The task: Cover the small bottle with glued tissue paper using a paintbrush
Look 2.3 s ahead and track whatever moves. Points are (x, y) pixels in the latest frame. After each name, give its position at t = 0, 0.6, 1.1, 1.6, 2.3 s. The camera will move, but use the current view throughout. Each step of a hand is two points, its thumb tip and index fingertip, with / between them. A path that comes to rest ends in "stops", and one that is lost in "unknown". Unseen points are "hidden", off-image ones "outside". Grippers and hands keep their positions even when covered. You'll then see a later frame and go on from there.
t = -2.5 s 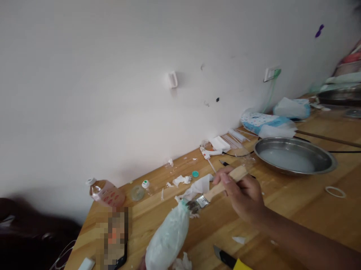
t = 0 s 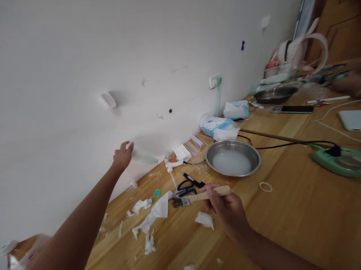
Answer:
small tissue-covered bottle: (143, 157) (155, 163) (158, 170) (154, 167) (155, 167)
left hand: (135, 147)/(131, 144) (158, 150)/(154, 145) (159, 153)/(161, 146) (150, 143)/(156, 142) (140, 142)/(150, 140)

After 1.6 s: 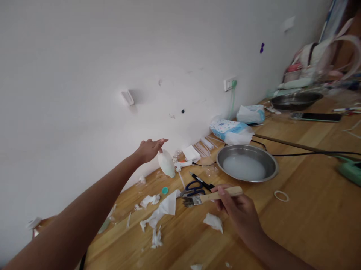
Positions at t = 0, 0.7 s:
left hand: (164, 139)/(169, 140) (155, 137)/(163, 137)

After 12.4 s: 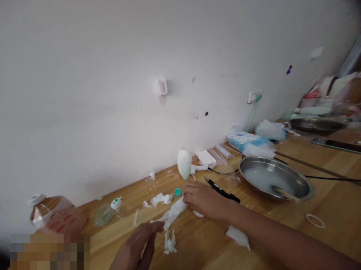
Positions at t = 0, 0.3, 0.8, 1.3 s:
long torn tissue piece: (174, 212) (184, 212) (180, 213) (179, 205)
left hand: (155, 235)/(163, 229) (178, 197)/(173, 180) (165, 209)/(168, 199) (169, 214)/(168, 197)
right hand: (187, 202)/(187, 206) (192, 185)/(188, 186) (187, 202)/(184, 201) (179, 197)/(177, 199)

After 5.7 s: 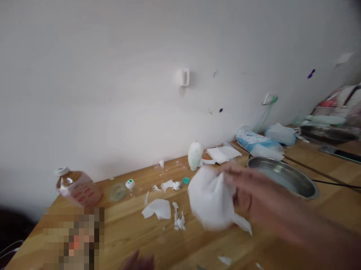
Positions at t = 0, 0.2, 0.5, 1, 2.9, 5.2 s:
white tissue sheet: (212, 198) outside outside outside hidden hidden
right hand: (219, 168)/(216, 176) (190, 252)/(182, 247) outside outside outside unknown

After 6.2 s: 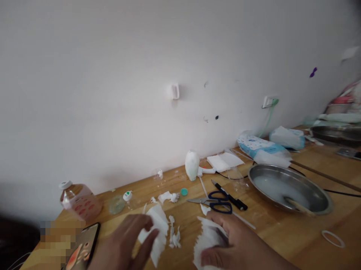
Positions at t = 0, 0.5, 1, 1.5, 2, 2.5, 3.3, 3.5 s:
white tissue sheet: (209, 241) (215, 188) (209, 156) (192, 146) (193, 146) (193, 153) (198, 156) (200, 154)
left hand: (158, 228)/(158, 221) (187, 180)/(179, 172) (185, 149)/(183, 148) (186, 141)/(185, 141) (186, 144)/(187, 139) (191, 151)/(192, 147) (205, 147)/(204, 146) (204, 147)/(203, 147)
right hand: (199, 263)/(196, 239) (210, 181)/(211, 183) (202, 152)/(205, 151) (194, 139)/(197, 140) (199, 142)/(197, 141) (196, 149)/(194, 148) (201, 152)/(200, 154) (207, 151)/(205, 153)

